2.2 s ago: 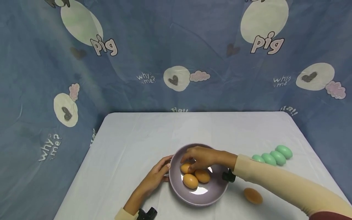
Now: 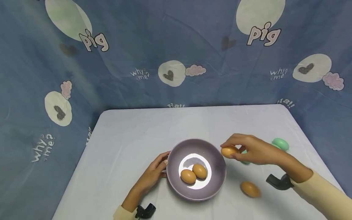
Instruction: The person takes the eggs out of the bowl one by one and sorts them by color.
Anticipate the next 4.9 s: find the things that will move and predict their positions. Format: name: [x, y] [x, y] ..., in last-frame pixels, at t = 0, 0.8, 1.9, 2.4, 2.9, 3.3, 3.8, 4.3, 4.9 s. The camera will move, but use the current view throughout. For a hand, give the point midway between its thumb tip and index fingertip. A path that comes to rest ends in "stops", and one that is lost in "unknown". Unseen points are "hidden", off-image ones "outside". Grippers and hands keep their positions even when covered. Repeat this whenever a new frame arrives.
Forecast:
orange-brown egg: [230, 152] [263, 168] [264, 173] [260, 174] [260, 175] [257, 176] stops
right hand: [219, 152] [253, 166] [253, 171] [250, 172] [249, 172] [251, 170] [239, 161] [205, 164] [196, 161]

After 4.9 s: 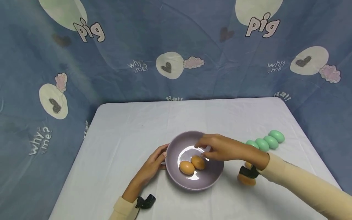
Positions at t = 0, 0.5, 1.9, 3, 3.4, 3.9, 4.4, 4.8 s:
orange-brown egg: [187, 167] [187, 167] [187, 167] [185, 166] [185, 166] [185, 161] [197, 151] [223, 147]
right hand: [193, 152] [182, 154] [175, 162] [176, 168] [175, 169] [176, 164] [188, 154] [213, 149]

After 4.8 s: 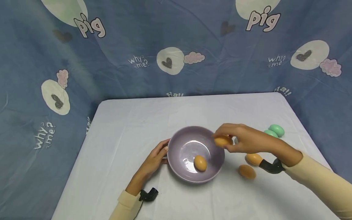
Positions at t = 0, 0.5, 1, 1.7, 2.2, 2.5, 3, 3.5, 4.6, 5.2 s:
orange-brown egg: [223, 141] [254, 142] [266, 146] [268, 149] [266, 151] [265, 152] [266, 153] [265, 153] [262, 158] [262, 158]
right hand: [214, 143] [243, 143] [254, 146] [257, 148] [256, 150] [255, 151] [256, 152] [255, 152] [241, 135] [215, 134]

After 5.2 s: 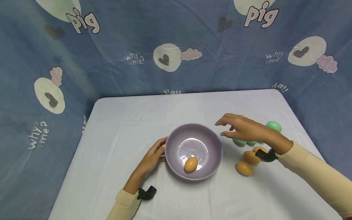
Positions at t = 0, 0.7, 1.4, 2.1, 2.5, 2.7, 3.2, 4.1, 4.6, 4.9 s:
orange-brown egg: [191, 164] [191, 164] [191, 164] [191, 164] [190, 165] [189, 165] [189, 166] [191, 158] [201, 148] [207, 146]
right hand: [213, 132] [189, 140] [181, 153] [179, 160] [183, 165] [183, 167] [183, 169] [185, 160] [195, 149] [201, 146]

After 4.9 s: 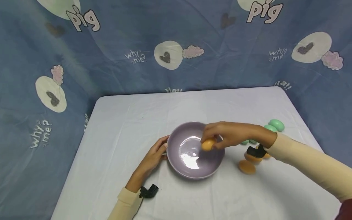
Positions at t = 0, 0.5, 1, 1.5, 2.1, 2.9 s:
orange-brown egg: [209, 144] [222, 138] [244, 138] [259, 138] [271, 139] [274, 142]
right hand: [203, 145] [217, 139] [238, 138] [253, 138] [264, 138] [266, 140]

